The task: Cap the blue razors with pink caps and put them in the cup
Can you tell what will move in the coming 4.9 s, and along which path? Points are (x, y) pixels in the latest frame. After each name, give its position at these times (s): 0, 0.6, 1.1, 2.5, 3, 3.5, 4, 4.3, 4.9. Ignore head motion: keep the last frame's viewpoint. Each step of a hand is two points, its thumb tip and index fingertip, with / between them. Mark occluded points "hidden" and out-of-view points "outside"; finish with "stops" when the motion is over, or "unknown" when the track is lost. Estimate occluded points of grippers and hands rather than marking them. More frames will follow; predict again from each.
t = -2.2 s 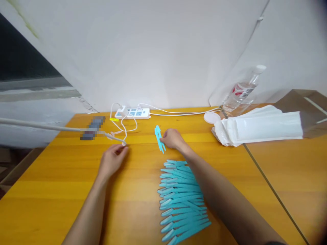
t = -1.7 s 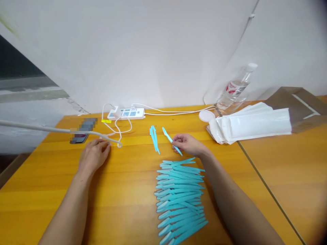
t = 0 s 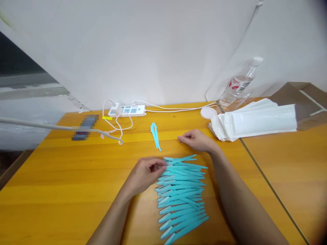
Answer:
blue razor: (156, 136) (157, 135) (171, 137) (169, 143) (177, 162) hidden hidden hidden hidden
blue razor: hidden hidden (156, 134) (156, 134) (156, 134) (162, 137) (168, 141) (165, 140) (165, 141)
translucent pink cap: hidden hidden (127, 144) (160, 143) hidden hidden hidden hidden hidden
translucent pink cap: hidden hidden hidden hidden hidden hidden (150, 137) (149, 140) (154, 143)
left hand: (165, 166)/(167, 166) (103, 139)/(101, 137) (127, 145)/(126, 145) (157, 143)/(158, 141) (160, 165)/(161, 162) (107, 137)/(108, 136) (147, 139)/(148, 139) (146, 140)/(146, 141) (152, 142)/(152, 144)
right hand: (177, 138)/(186, 145) (159, 143)/(160, 144) (178, 141)/(175, 141) (173, 144)/(173, 151) (167, 137)/(172, 141) (157, 140)/(158, 137) (175, 142)/(173, 146) (172, 141)/(169, 141) (172, 142)/(168, 143)

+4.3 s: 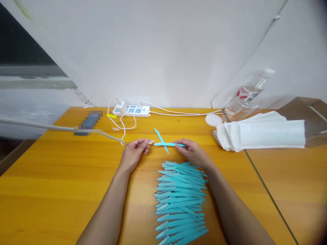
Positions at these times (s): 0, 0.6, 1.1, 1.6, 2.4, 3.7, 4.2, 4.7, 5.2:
clear plastic cup: (240, 108) (240, 108) (240, 108) (240, 108) (240, 108) (240, 108) (240, 108) (254, 142) (287, 227)
blue razor: (169, 144) (169, 145) (178, 168) hidden hidden hidden hidden hidden hidden
blue razor: (161, 140) (161, 140) (162, 142) (165, 135) (174, 150) (181, 183) hidden hidden hidden
translucent pink cap: hidden hidden hidden hidden (157, 147) (166, 169) hidden hidden hidden
left hand: (149, 142)/(149, 143) (155, 144)/(154, 146) (166, 174)/(166, 173) (114, 132)/(114, 129) (155, 148)/(155, 145) (162, 174)/(164, 173) (148, 189)/(151, 186) (146, 187)/(150, 182) (193, 179)/(189, 169)
right hand: (176, 146)/(172, 146) (175, 147)/(171, 147) (163, 139)/(167, 139) (169, 139)/(168, 140) (176, 152)/(172, 150) (190, 181)/(187, 175) unknown

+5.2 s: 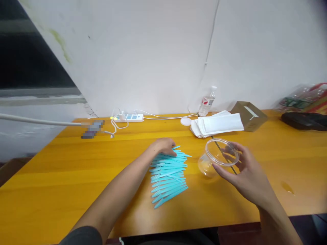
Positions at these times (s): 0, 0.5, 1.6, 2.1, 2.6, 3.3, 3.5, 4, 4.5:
clear plastic cup: (218, 157) (206, 130) (177, 131) (189, 126) (205, 155) (204, 154) stops
blue razor: (175, 148) (176, 144) (179, 117) (191, 123) (206, 156) (207, 153) (205, 152) (205, 152) hidden
blue razor: hidden hidden hidden hidden (181, 148) (204, 145) (198, 150) stops
blue razor: hidden hidden hidden hidden hidden hidden hidden (187, 124) (204, 154)
left hand: (176, 154)/(174, 150) (172, 143)/(171, 146) (176, 118)/(178, 118) (172, 144)/(173, 144) (175, 150)/(175, 151) (200, 142)/(203, 141) (179, 141)/(182, 142) (189, 126)/(188, 123) (174, 148)/(175, 148)
right hand: (215, 162)/(225, 142) (204, 134)/(211, 119) (173, 135)/(179, 120) (186, 130)/(195, 115) (201, 161)/(208, 143) (199, 160)/(206, 143) stops

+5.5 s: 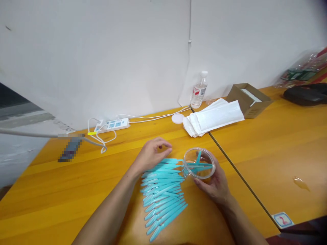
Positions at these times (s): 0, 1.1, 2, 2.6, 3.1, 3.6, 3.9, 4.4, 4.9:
blue razor: hidden hidden (168, 167) (196, 152) (200, 165) hidden hidden hidden hidden
blue razor: hidden hidden hidden hidden hidden hidden (171, 166) (198, 151) (198, 163)
left hand: (173, 153)/(175, 151) (164, 158)/(165, 159) (165, 169)/(168, 169) (191, 159)/(191, 154) (159, 164)/(163, 167) (186, 162)/(189, 152) (166, 167)/(169, 166) (192, 159)/(191, 150) (164, 164)/(165, 166)

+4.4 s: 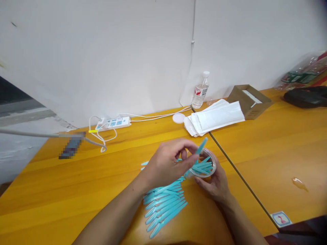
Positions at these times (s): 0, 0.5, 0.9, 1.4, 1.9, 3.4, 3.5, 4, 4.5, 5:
blue razor: (200, 149) (198, 162) hidden hidden hidden hidden hidden hidden hidden hidden
blue razor: hidden (172, 154) (183, 142) (194, 159) hidden hidden hidden hidden hidden hidden
blue razor: hidden hidden hidden (171, 153) (198, 163) hidden hidden hidden hidden hidden
blue razor: hidden hidden hidden hidden hidden (176, 137) (200, 141) (201, 161) hidden hidden
blue razor: hidden hidden hidden hidden hidden hidden hidden (171, 167) (162, 156) (201, 153)
left hand: (194, 157)/(193, 148) (165, 163)/(165, 165) (179, 142)/(177, 137) (168, 153)/(168, 155) (182, 156)/(182, 155) (177, 148)/(177, 145) (193, 151)/(193, 147) (166, 169)/(168, 170) (163, 159)/(161, 160) (200, 152)/(196, 145)

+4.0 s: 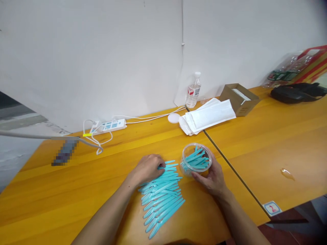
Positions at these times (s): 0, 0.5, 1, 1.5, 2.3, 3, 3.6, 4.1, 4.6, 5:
blue razor: (168, 166) (159, 156) (194, 150) (196, 158) hidden hidden hidden hidden hidden hidden
blue razor: hidden hidden hidden (168, 164) (196, 159) hidden hidden hidden hidden hidden
blue razor: hidden hidden hidden hidden (160, 157) (188, 157) (195, 158) hidden hidden hidden
blue razor: hidden hidden hidden hidden hidden hidden (132, 152) (148, 141) (194, 156) hidden
left hand: (162, 169)/(165, 170) (159, 159)/(158, 160) (193, 150)/(189, 143) (163, 165)/(163, 167) (158, 158)/(157, 160) (189, 146)/(189, 143) (134, 163)/(142, 157) (150, 148)/(148, 149) (166, 155)/(166, 156) (163, 161)/(162, 164)

